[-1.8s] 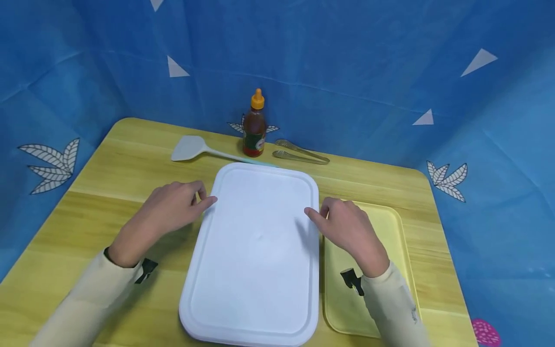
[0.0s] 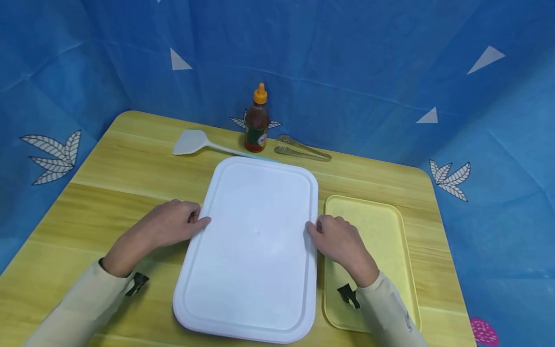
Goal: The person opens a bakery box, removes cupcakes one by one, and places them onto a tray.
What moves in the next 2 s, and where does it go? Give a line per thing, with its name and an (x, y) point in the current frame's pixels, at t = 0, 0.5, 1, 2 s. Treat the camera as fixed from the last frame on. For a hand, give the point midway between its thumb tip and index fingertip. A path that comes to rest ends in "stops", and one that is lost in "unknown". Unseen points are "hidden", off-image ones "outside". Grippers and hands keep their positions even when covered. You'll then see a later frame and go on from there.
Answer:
white rectangular box lid: (256, 232) (241, 225) (226, 220) (170, 214)
left hand: (202, 224) (188, 219) (171, 216) (121, 210)
right hand: (317, 231) (308, 223) (292, 215) (241, 201)

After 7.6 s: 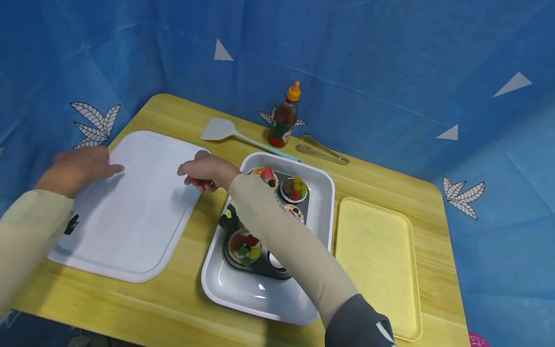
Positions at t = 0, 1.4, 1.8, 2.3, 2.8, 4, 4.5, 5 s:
left hand: (120, 166) (231, 180) (236, 190) stops
right hand: (188, 180) (253, 202) (258, 218) (254, 229) (251, 238) (246, 244) stops

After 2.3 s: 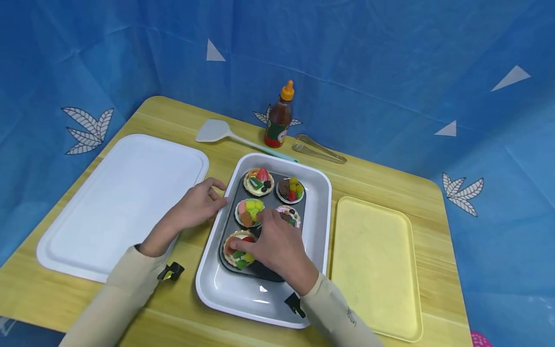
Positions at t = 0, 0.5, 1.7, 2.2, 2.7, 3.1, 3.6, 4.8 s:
cream cupcake with biscuit and red, green and yellow fruit: (240, 250) (240, 250) (238, 247) (239, 246) (240, 246) (240, 245) (239, 245) (279, 220)
right hand: (248, 232) (245, 240) (241, 246) (244, 246) (244, 246) (245, 246) (243, 243) (280, 219)

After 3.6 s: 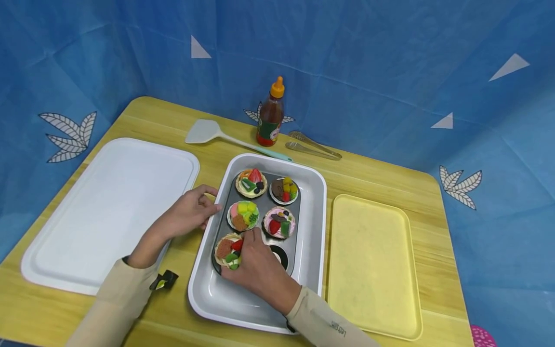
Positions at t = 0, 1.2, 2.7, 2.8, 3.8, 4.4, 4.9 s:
cream cupcake with biscuit and red, green and yellow fruit: (232, 251) (272, 224) (365, 201) (363, 202) (359, 205) stops
right hand: (236, 248) (273, 223) (363, 204) (362, 206) (359, 208) (359, 208) (356, 204)

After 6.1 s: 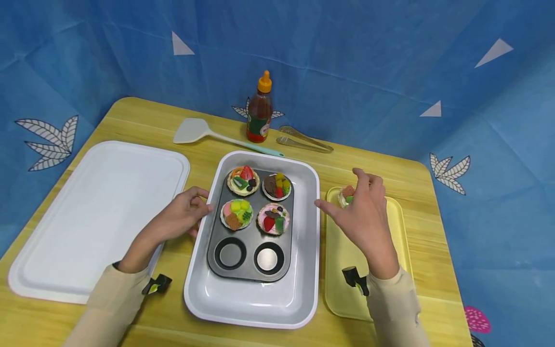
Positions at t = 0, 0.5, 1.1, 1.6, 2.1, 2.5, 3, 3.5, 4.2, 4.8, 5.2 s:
right hand: (337, 186) (303, 188) (280, 201) (275, 210) (270, 216) (272, 217) (273, 215) (274, 214) (275, 215) (277, 214) (280, 212)

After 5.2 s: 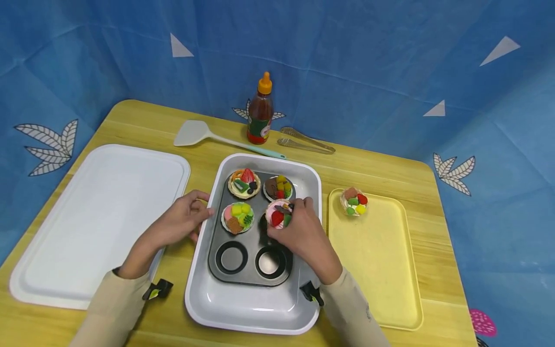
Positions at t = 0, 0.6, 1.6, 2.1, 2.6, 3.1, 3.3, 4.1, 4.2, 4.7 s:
pink frosted cupcake with strawberry: (280, 215) (306, 208) (398, 191) (399, 197) (392, 202) stops
right hand: (281, 215) (305, 209) (392, 190) (395, 196) (390, 201) (389, 204) (388, 204) (387, 203) (387, 202) (392, 202)

